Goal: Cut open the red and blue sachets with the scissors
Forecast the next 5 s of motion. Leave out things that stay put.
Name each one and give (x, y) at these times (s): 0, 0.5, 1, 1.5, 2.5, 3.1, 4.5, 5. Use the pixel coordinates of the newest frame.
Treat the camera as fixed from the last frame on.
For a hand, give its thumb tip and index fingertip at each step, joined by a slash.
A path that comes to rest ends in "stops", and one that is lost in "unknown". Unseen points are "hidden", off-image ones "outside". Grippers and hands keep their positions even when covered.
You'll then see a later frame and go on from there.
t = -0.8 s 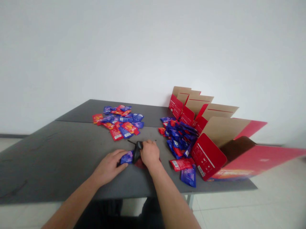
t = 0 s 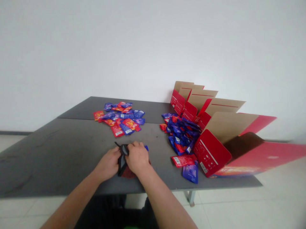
dark gray and maroon cloth: (124, 162) (146, 172) (145, 175) (145, 177) (144, 167) hidden (147, 177) (118, 163)
blue sachet: (132, 153) (133, 154) (133, 150) (139, 137) (170, 115) (167, 115) (167, 115) hidden
red sachet: (99, 115) (99, 115) (99, 115) (99, 115) (99, 115) (99, 115) (96, 150) (105, 153)
left hand: (123, 159)/(129, 156) (128, 161)/(131, 151) (125, 154)/(131, 152) (135, 139)/(136, 139) (174, 115)/(172, 115) (104, 109)/(102, 108) (89, 146)/(80, 151) unknown
right hand: (128, 153)/(129, 151) (152, 165)/(152, 161) (152, 169)/(151, 163) (150, 172)/(151, 164) (143, 173)/(146, 168) unknown

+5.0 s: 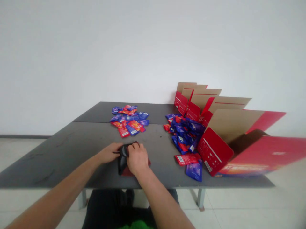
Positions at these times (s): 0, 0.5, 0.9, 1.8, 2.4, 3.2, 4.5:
dark gray and maroon cloth: (124, 160) (124, 161) (134, 153) (147, 155) (126, 159) (148, 156) (125, 159)
red sachet: (113, 152) (120, 153) (126, 155) (134, 156) (135, 156) (135, 155) hidden
right hand: (132, 153)/(130, 151) (131, 152)/(131, 150) (140, 145)/(140, 143) (150, 146)/(148, 146) (135, 149)/(134, 149) (151, 149)/(149, 150) (133, 147)/(132, 148)

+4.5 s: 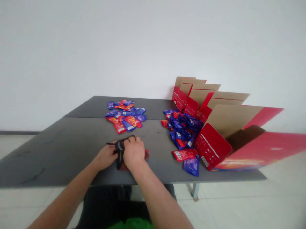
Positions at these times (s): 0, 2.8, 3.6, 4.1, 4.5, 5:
dark gray and maroon cloth: (121, 156) (125, 156) (142, 149) (141, 152) (131, 158) (134, 155)
red sachet: hidden hidden (131, 150) (126, 153) (123, 155) (126, 154)
right hand: (129, 144)/(128, 145) (127, 150)/(127, 146) (143, 143)/(144, 143) (145, 144)/(147, 145) (137, 150)/(137, 148) (138, 148)/(137, 147)

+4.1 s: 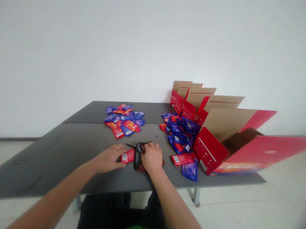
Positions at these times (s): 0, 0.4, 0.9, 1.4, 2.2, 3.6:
dark gray and maroon cloth: (139, 157) (129, 163) (133, 160) (139, 152) (119, 166) (127, 162)
red sachet: (125, 158) (121, 160) (124, 159) (128, 157) (143, 151) hidden
right hand: (144, 148)/(145, 149) (135, 154)/(135, 153) (136, 153)/(136, 152) (141, 149)/(140, 149) (127, 154)/(127, 154) (134, 148)/(134, 148)

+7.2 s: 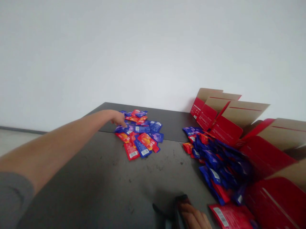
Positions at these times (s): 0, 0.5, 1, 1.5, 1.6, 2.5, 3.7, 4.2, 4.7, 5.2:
dark gray and maroon cloth: hidden hidden (176, 225) outside outside (166, 216) (171, 210) (169, 205) (173, 206) (174, 207)
blue sachet: (122, 129) (124, 129) (104, 133) (140, 185) (151, 195) (148, 221) (154, 212) (153, 210) stops
left hand: (127, 130)/(121, 127) (118, 134)/(118, 133) (110, 129)/(105, 130) (139, 182)/(133, 183) (149, 190)/(145, 190) (147, 225)/(157, 206) (148, 221)/(152, 198) (149, 220)/(152, 198) (148, 219)/(151, 196) (149, 219)/(151, 195)

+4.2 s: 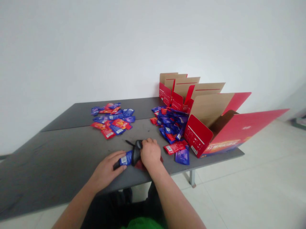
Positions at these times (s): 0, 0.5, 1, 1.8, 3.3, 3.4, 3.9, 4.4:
dark gray and maroon cloth: (138, 155) (141, 154) (142, 155) (129, 164) (147, 175) (147, 176) (138, 164) (133, 153)
blue sachet: (126, 159) (128, 159) (128, 159) (119, 163) (129, 154) (130, 150) (128, 148) (121, 152)
left hand: (124, 166)/(127, 156) (124, 166)/(126, 155) (125, 165)/(126, 155) (122, 165)/(126, 157) (118, 158)/(127, 156) (121, 153)/(124, 154) (125, 153)/(122, 151) (118, 159)/(123, 151)
right hand: (144, 146)/(143, 147) (146, 145)/(145, 146) (148, 146)/(146, 146) (136, 153)/(135, 153) (156, 167)/(152, 158) (156, 167)/(152, 159) (137, 165)/(142, 154) (139, 150)/(134, 146)

